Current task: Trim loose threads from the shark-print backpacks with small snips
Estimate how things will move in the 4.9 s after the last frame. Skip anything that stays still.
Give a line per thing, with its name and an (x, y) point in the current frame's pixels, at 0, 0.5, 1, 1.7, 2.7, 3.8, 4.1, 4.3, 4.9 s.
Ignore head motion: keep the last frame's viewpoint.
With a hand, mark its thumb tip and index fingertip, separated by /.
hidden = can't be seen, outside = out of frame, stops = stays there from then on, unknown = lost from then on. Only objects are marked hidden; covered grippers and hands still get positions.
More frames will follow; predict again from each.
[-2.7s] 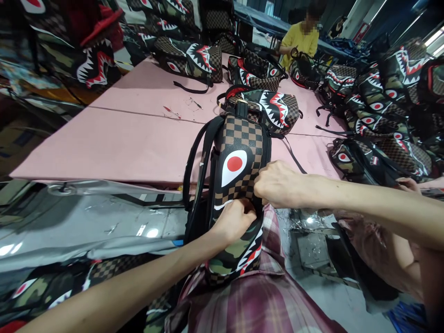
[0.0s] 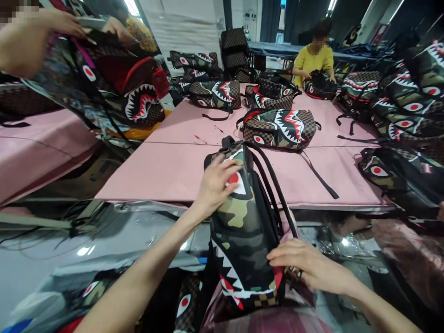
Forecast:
camo and checkered shark-print backpack: (244, 229) (248, 227) (255, 225) (264, 214) (264, 218) (235, 231) (236, 224) (238, 225) (247, 234)
small black thread snips: (295, 272) (249, 217) (262, 232) (283, 253) hidden (247, 223) (242, 220) (246, 219) (252, 201)
left hand: (234, 182)/(233, 165) (246, 212)/(263, 173) (260, 209)/(278, 176) (264, 233)/(255, 257) (268, 245)/(264, 257) (214, 211)/(213, 211) (217, 198)/(223, 198) (217, 200)/(227, 200) (235, 215)/(243, 212)
right hand: (298, 266)/(268, 267) (259, 228)/(253, 227) (268, 235)/(264, 231) (288, 248)/(272, 245) (283, 263)/(272, 256) (248, 216)/(246, 211) (248, 207)/(249, 208) (246, 211)/(250, 209) (259, 204)/(264, 202)

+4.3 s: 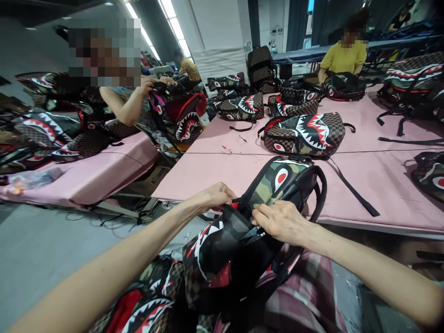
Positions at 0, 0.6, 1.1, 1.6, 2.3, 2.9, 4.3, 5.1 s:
camo and checkered shark-print backpack: (246, 233) (254, 244) (252, 246) (252, 246) (255, 248) (256, 249) (257, 249) (297, 224)
small black thread snips: (254, 228) (260, 210) (259, 214) (258, 216) (263, 217) (263, 218) (307, 188) outside
left hand: (229, 206)/(239, 207) (244, 223)/(252, 220) (246, 223)/(254, 218) (247, 224)/(251, 221) (250, 226)/(256, 222) (251, 225)/(258, 222) (255, 223)/(258, 224) (313, 161)/(296, 177)
right hand: (254, 219)/(260, 218) (267, 214)/(273, 213) (268, 213)/(273, 218) (270, 215)/(270, 221) (273, 215)/(276, 219) (272, 216)/(275, 220) (288, 191)/(291, 182) (416, 178)/(391, 163)

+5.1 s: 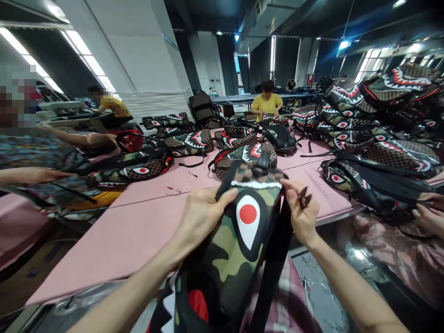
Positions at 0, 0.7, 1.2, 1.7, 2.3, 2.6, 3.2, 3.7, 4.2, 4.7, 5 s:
camo and checkered shark-print backpack: (232, 250) (217, 207) (212, 209) (192, 218) (188, 210) (187, 216) (178, 223) (183, 223) (187, 232) (190, 240) (191, 225)
small black thread snips: (304, 198) (258, 179) (252, 168) (250, 161) (244, 172) (234, 169) (222, 161) (190, 160) (177, 159) (182, 160) (239, 121)
left hand: (236, 194)/(230, 209) (219, 223)/(214, 234) (216, 228)/(214, 231) unknown
right hand: (289, 191)/(280, 184) (241, 181)/(239, 177) (245, 164)/(245, 163) (237, 162)/(243, 170) (238, 170)/(241, 176) (232, 167)/(233, 169) (197, 154)/(205, 167) (181, 166)/(186, 172) (174, 166)/(188, 171) (172, 169)/(191, 175) (220, 133)/(226, 152)

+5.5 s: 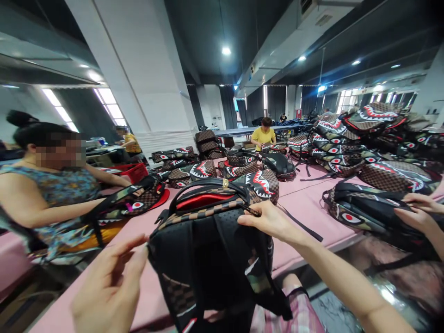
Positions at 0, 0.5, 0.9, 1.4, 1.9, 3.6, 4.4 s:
camo and checkered shark-print backpack: (214, 254) (225, 262) (229, 254) (232, 250) (226, 257) (230, 250) (238, 241)
small black thread snips: (251, 212) (242, 254) (251, 220) (257, 197) (256, 201) (252, 211) (257, 194)
left hand: (153, 242)/(151, 227) (193, 219)/(197, 218) (251, 256)/(249, 253) (238, 269)/(244, 277) (217, 287)/(214, 298) (248, 202)/(226, 210) (242, 200)/(232, 208)
right hand: (234, 220)/(253, 225) (230, 273)/(255, 265) (269, 217)/(266, 221) (253, 202)/(254, 197) (253, 207)/(255, 195) (254, 214)/(249, 211) (260, 198)/(256, 192)

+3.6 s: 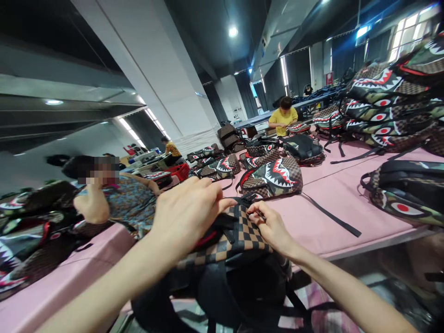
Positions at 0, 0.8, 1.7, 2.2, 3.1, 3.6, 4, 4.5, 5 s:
camo and checkered shark-print backpack: (219, 264) (228, 254) (215, 261) (205, 273) (224, 279) (214, 284) (220, 296) (249, 320) (266, 280)
small black thread snips: (253, 215) (255, 196) (269, 195) (260, 220) (306, 221) (289, 221) (296, 244) (262, 206) (278, 252)
left hand: (236, 210)/(215, 219) (235, 205)/(226, 214) (221, 178)/(225, 180) (155, 271)/(152, 247) (191, 312)/(166, 309) outside outside/(219, 312) (220, 223)/(230, 222) (248, 266)/(253, 263)
right hand: (255, 217)/(249, 215) (258, 200)/(255, 192) (260, 205)/(258, 196) (257, 221)/(249, 208) (285, 218)/(292, 218) (273, 217)/(281, 219) (275, 242)/(285, 245) (250, 212)/(256, 215) (269, 252)/(276, 258)

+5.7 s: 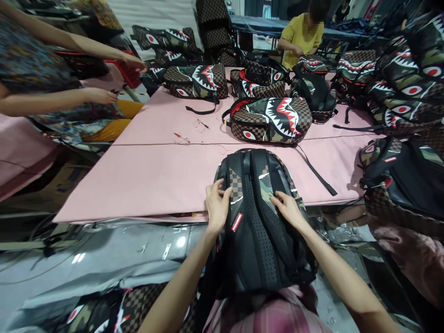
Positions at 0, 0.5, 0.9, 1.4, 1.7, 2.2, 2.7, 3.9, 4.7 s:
camo and checkered shark-print backpack: (260, 222) (259, 218) (258, 214) (257, 220) (256, 213) (258, 214) (257, 214) (262, 192) (263, 197)
small black thread snips: (276, 198) (249, 176) (234, 177) (297, 167) (288, 208) (294, 213) (291, 213) (296, 155) (280, 157)
left hand: (231, 188)/(223, 179) (227, 176)/(226, 180) (224, 173)/(223, 181) (200, 197)/(197, 197) (240, 231)/(242, 228) (238, 247)/(243, 243) (223, 240)/(245, 240) (245, 146)/(234, 130) (219, 144)/(218, 141)
right hand: (271, 197)/(271, 196) (252, 179)/(251, 171) (235, 179)/(237, 177) (286, 169)/(288, 168) (279, 213)/(283, 217) (283, 219)/(289, 221) (281, 220)/(284, 218) (285, 157)/(286, 159) (276, 158)/(281, 149)

